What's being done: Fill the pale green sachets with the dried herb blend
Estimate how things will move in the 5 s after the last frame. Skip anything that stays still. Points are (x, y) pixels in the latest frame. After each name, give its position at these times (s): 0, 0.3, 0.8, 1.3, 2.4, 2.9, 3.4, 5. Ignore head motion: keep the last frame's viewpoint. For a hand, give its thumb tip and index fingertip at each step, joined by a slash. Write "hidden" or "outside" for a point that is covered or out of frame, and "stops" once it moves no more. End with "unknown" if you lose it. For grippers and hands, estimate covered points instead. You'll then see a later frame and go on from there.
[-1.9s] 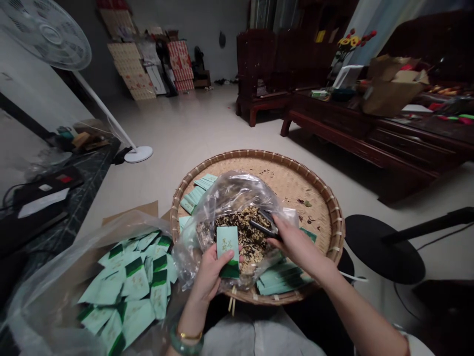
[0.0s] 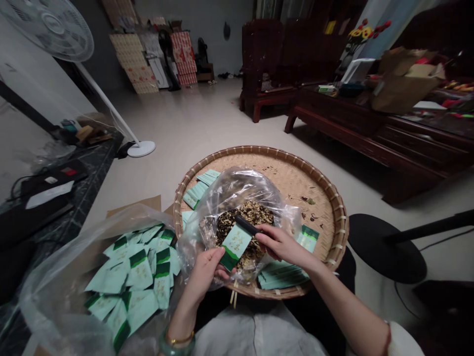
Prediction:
pale green sachet: (235, 246) (235, 245) (235, 244) (235, 241) hidden (143, 274) stops
black handheld heat sealer: (252, 228) (252, 228) (253, 228) (261, 224) (265, 229) stops
left hand: (229, 248)/(231, 259) (229, 247)/(231, 258) (230, 247)/(232, 259) (229, 247)/(231, 258) (184, 249)/(189, 226) (216, 248)/(217, 235) (221, 247)/(221, 236) (228, 247)/(227, 238)
right hand: (254, 234)/(253, 237) (254, 234)/(257, 241) (254, 235)/(258, 240) (263, 230)/(262, 230) (270, 274)/(264, 272) (267, 272)/(263, 271) (269, 279)/(264, 274) unknown

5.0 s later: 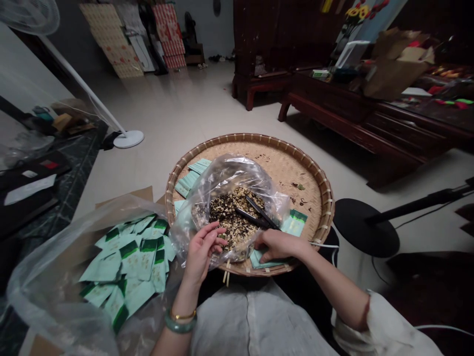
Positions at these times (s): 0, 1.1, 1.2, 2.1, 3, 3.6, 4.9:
pale green sachet: hidden (237, 242) (239, 248) (232, 238) (232, 235) (212, 232) (211, 234)
left hand: (219, 232)/(218, 224) (236, 250)/(239, 227) (232, 243)/(235, 229) (228, 238)/(227, 238) (226, 244)/(229, 222) (215, 240)/(209, 224) (213, 241)/(207, 224)

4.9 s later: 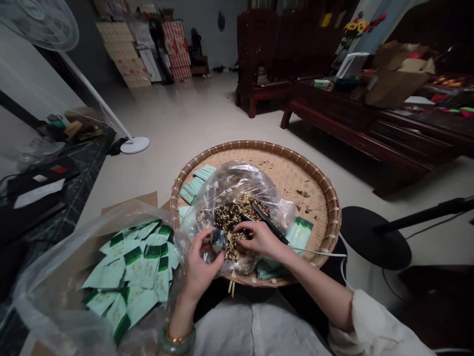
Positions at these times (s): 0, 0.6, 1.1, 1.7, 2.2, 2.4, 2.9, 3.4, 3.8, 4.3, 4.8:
pale green sachet: (217, 241) (231, 237) (229, 236) (225, 237) (222, 239) (222, 239) (226, 237) (226, 241) (228, 241) (234, 234) (237, 243)
left hand: (219, 249)/(213, 231) (230, 243)/(229, 228) (231, 241)/(228, 226) (229, 241)/(223, 226) (225, 242)/(218, 226) (225, 242)/(219, 226) (228, 242)/(224, 226) (229, 245)/(224, 228) (233, 246)/(225, 229) (232, 248)/(230, 246) (236, 253)/(234, 240)
right hand: (241, 241)/(233, 234) (245, 224)/(239, 218) (245, 233)/(228, 216) (253, 229)/(241, 229) (241, 253)/(237, 247) (244, 248)/(240, 248) (245, 229)/(240, 225) (238, 246)/(232, 246) (239, 248)/(236, 229) (244, 221)/(245, 223) (235, 221)/(252, 233)

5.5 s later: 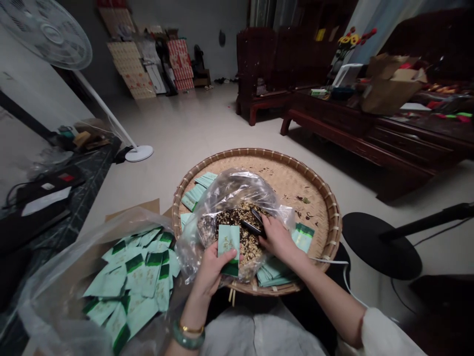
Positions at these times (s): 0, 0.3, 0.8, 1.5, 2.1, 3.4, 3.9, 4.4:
black handheld heat sealer: (257, 224) (262, 221) (244, 235) (245, 231) (248, 232) (258, 223) stops
pale green sachet: (229, 248) (226, 249) (233, 255) (233, 252) (236, 256) (241, 259) (191, 241) hidden
left hand: (238, 249)/(235, 243) (238, 251)/(232, 245) (245, 256)/(240, 249) (231, 241)/(233, 241) (232, 243)/(230, 246) (237, 248)/(235, 252) (188, 241)/(194, 235) (199, 242)/(203, 231)
right hand: (263, 235)/(259, 216) (266, 232)/(261, 218) (253, 242)/(244, 231) (251, 238)/(244, 231) (256, 240)/(249, 230) (244, 229)/(245, 232) (256, 253)/(263, 258) (273, 273)/(266, 269)

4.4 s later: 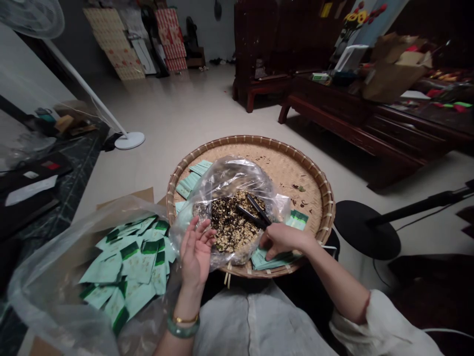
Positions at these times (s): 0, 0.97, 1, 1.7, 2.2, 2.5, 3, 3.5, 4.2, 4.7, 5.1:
pale green sachet: hidden (265, 258) (265, 258) (240, 228) (228, 235) (231, 240) (228, 229) (233, 229) (232, 231) (221, 231) (221, 231)
left hand: (194, 230)/(197, 219) (207, 232)/(204, 220) (207, 232)/(205, 221) (237, 246)/(237, 234) (228, 235)/(229, 251) (227, 235)/(231, 248) (225, 234)/(228, 231) (216, 225)/(220, 219) (232, 238)/(231, 219) (220, 236)/(216, 221) (220, 236)/(215, 222)
right hand: (267, 257)/(260, 254) (266, 249)/(259, 250) (266, 248)/(260, 250) (253, 221)/(253, 228) (236, 227)/(225, 216) (233, 228)/(228, 223) (238, 229)/(235, 231) (235, 228)/(229, 234) (234, 224)/(235, 238) (250, 246)/(238, 223) (243, 250)/(230, 223)

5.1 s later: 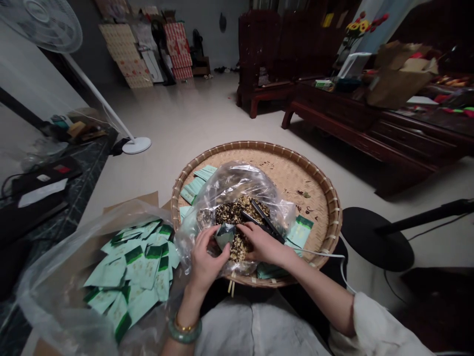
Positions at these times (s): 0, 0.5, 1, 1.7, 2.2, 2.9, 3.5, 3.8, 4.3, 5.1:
left hand: (224, 242)/(220, 228) (224, 242)/(220, 228) (226, 242)/(222, 227) (227, 241)/(225, 226) (230, 244)/(230, 227) (231, 242)/(228, 225) stops
right hand: (247, 257)/(234, 229) (244, 254)/(231, 236) (252, 235)/(245, 230) (255, 231)/(247, 226) (255, 236)/(240, 236) (242, 231)/(232, 226) (241, 237)/(228, 225) (239, 232)/(229, 226) (256, 244)/(253, 242) (241, 228)/(236, 224)

